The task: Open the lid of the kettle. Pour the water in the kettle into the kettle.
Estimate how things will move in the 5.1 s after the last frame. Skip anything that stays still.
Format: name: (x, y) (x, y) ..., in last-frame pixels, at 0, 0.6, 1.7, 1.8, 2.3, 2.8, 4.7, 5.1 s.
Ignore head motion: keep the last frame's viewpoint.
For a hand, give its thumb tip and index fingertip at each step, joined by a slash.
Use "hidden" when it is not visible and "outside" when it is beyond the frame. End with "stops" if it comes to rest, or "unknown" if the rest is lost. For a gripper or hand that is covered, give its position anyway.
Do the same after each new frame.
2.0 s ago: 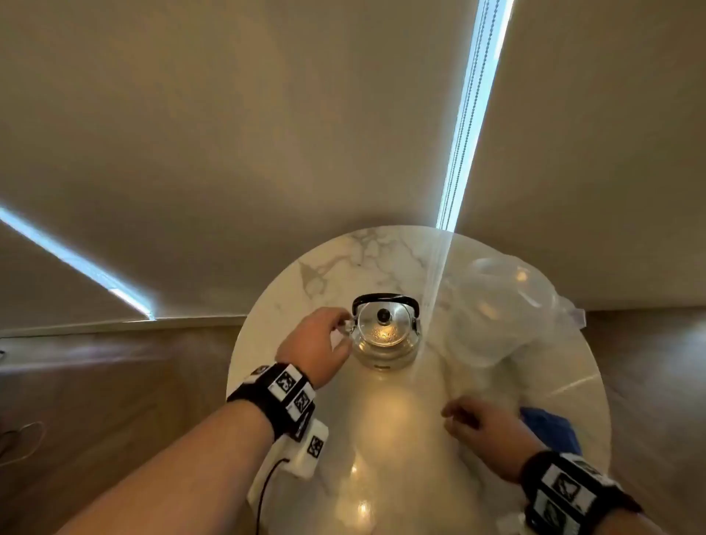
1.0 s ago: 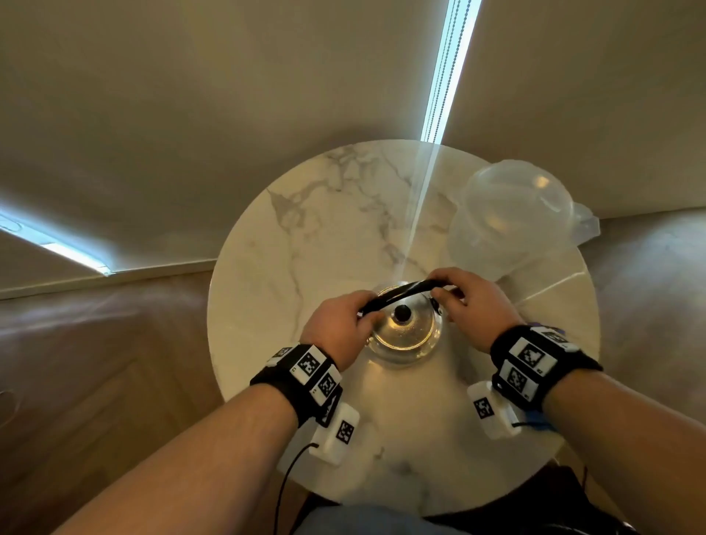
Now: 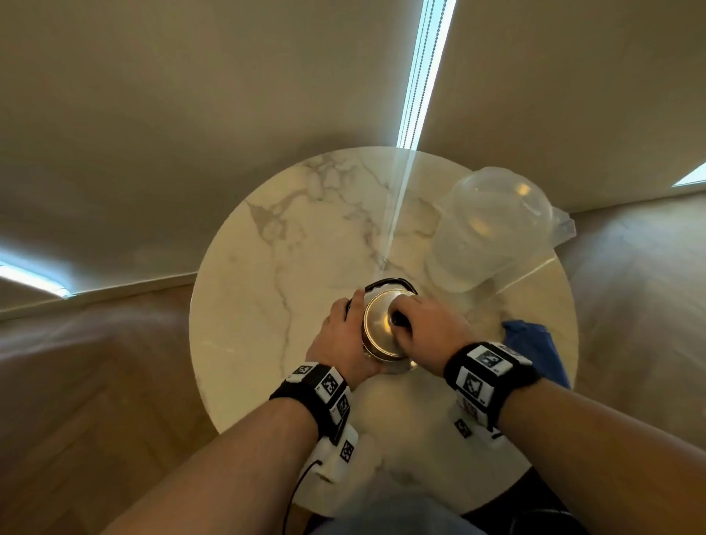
steel kettle lid with black knob: (392, 322) (432, 426) stops
clear plastic pitcher: (491, 227) (491, 227) (489, 231) (493, 235) (540, 258) (527, 363) hidden hidden
left hand: (404, 370)/(359, 289) (397, 371)/(357, 293) (475, 353)/(445, 317) (489, 348)/(456, 314) (489, 269)/(460, 262) (449, 319)/(472, 322) unknown
right hand: (397, 322)/(394, 320) (437, 431)/(436, 422) (542, 219)/(537, 256) (550, 226)/(537, 266) (623, 259)/(611, 299) (683, 384)/(627, 399) unknown

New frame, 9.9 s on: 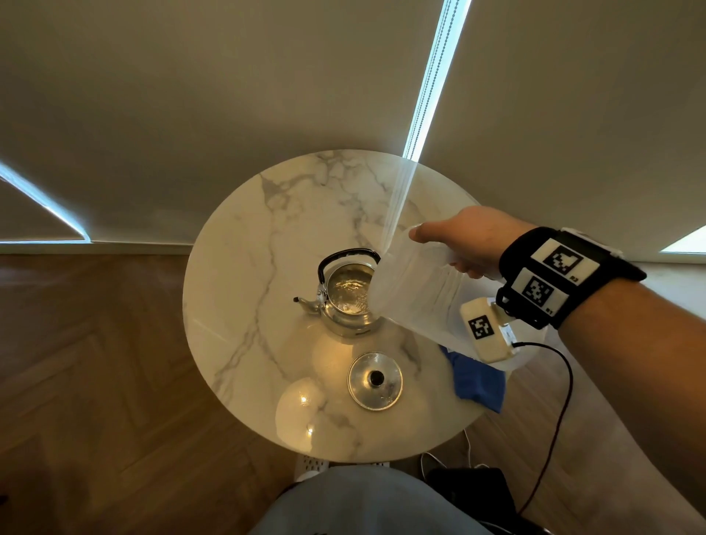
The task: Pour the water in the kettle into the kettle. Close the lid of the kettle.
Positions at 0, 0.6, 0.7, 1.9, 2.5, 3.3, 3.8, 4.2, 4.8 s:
steel kettle lid with black knob: (375, 382) (375, 382) (375, 382) (375, 382) (375, 382) (367, 334) (353, 285) stops
clear plastic pitcher: hidden hidden (429, 310) (466, 229) stops

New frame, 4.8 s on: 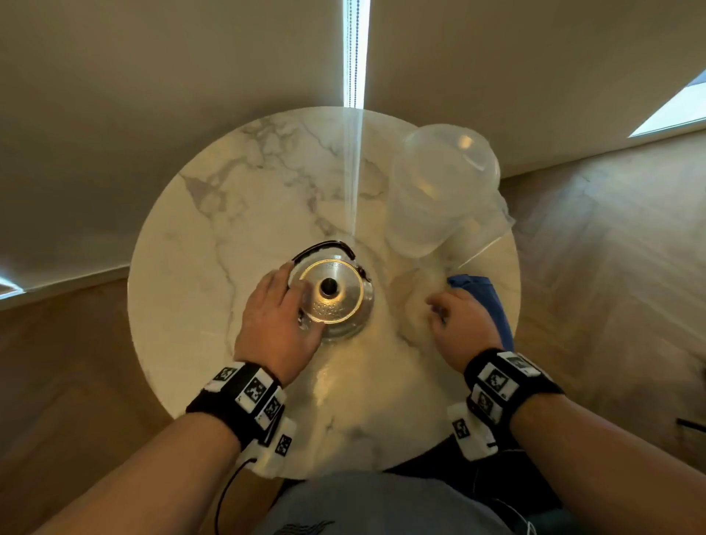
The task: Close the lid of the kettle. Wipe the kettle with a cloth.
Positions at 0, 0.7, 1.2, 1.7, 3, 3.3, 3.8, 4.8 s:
steel kettle with black handle: (333, 296) (332, 286) (332, 286) (332, 286) (326, 295) (328, 293) (319, 290) (326, 291)
blue cloth: (485, 304) (476, 325) (412, 338) (337, 344) (337, 276) (340, 284) (332, 270) (355, 289)
left hand: (320, 325)/(306, 289) (452, 346)/(469, 303) (394, 347)/(383, 345) (321, 331)/(320, 307) (317, 322)/(300, 285) (317, 322)/(301, 283) (316, 312)/(306, 282) (316, 320)/(303, 285)
right hand: (431, 311)/(426, 304) (469, 318)/(461, 311) (454, 310)/(445, 302) (351, 345)/(345, 318) (352, 293)/(341, 267) (356, 292)/(343, 278) (315, 303)/(313, 284) (365, 321)/(349, 271)

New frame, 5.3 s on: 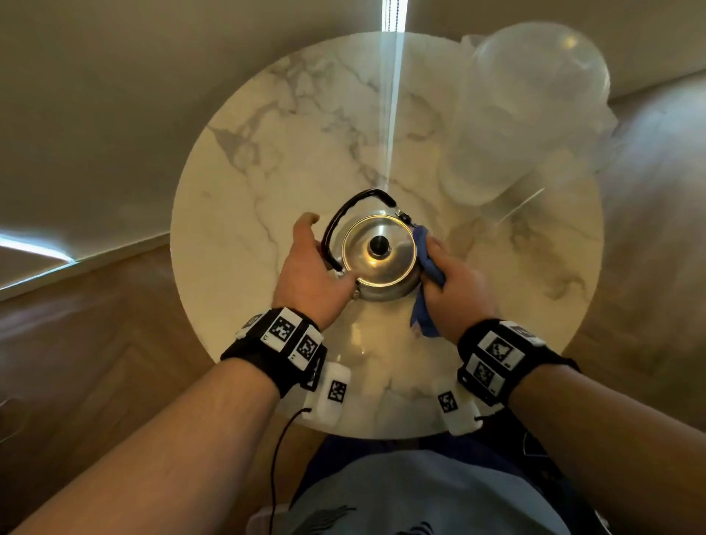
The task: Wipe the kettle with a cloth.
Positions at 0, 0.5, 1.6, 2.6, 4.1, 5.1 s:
steel kettle with black handle: (378, 254) (383, 254) (392, 254) (401, 254) (398, 270) (400, 273)
steel kettle lid with black knob: (379, 249) (379, 249) (381, 251) (390, 252) (386, 266) (391, 268)
blue cloth: (426, 278) (418, 291) (440, 302) (437, 259) (434, 289) (387, 233)
left hand: (360, 268)/(323, 220) (347, 227)/(333, 242) (365, 246)/(358, 249) (390, 226)/(401, 214) (387, 247)/(389, 261) (399, 252)/(387, 248)
right hand: (430, 273)/(423, 228) (419, 306)/(417, 288) (450, 274)/(441, 260) (441, 236)/(418, 226) (444, 290)/(422, 268) (389, 232)/(367, 230)

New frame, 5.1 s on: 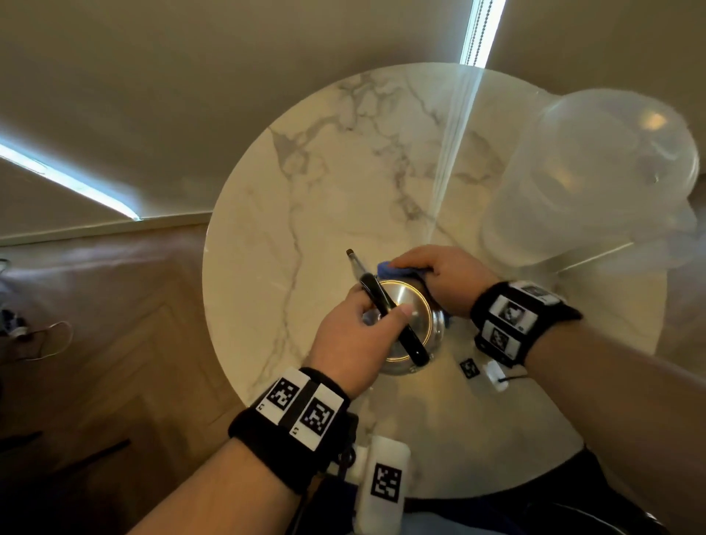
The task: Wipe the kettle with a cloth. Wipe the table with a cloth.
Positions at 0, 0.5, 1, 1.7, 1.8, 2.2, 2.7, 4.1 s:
steel kettle with black handle: (403, 323) (403, 329) (395, 339) (392, 314) (390, 312) (401, 311) (407, 304) (415, 234)
steel kettle lid with black knob: (402, 311) (401, 314) (395, 318) (400, 289) stops
blue cloth: (406, 274) (451, 347) (446, 412) (445, 347) (436, 334) (353, 322) (414, 346) (575, 351)
left hand: (406, 302)/(397, 292) (413, 301)/(394, 292) (384, 321)/(402, 307) (398, 281)/(401, 270) (401, 279)/(403, 267) (407, 282)/(407, 264) (404, 272)/(403, 258) (458, 382)/(468, 367)
right hand: (408, 273)/(386, 266) (454, 320)/(434, 289) (457, 388)/(445, 348) (458, 338)/(453, 305) (448, 330)/(443, 301) (352, 360)/(350, 330) (426, 367)/(413, 339) (596, 334)/(598, 313)

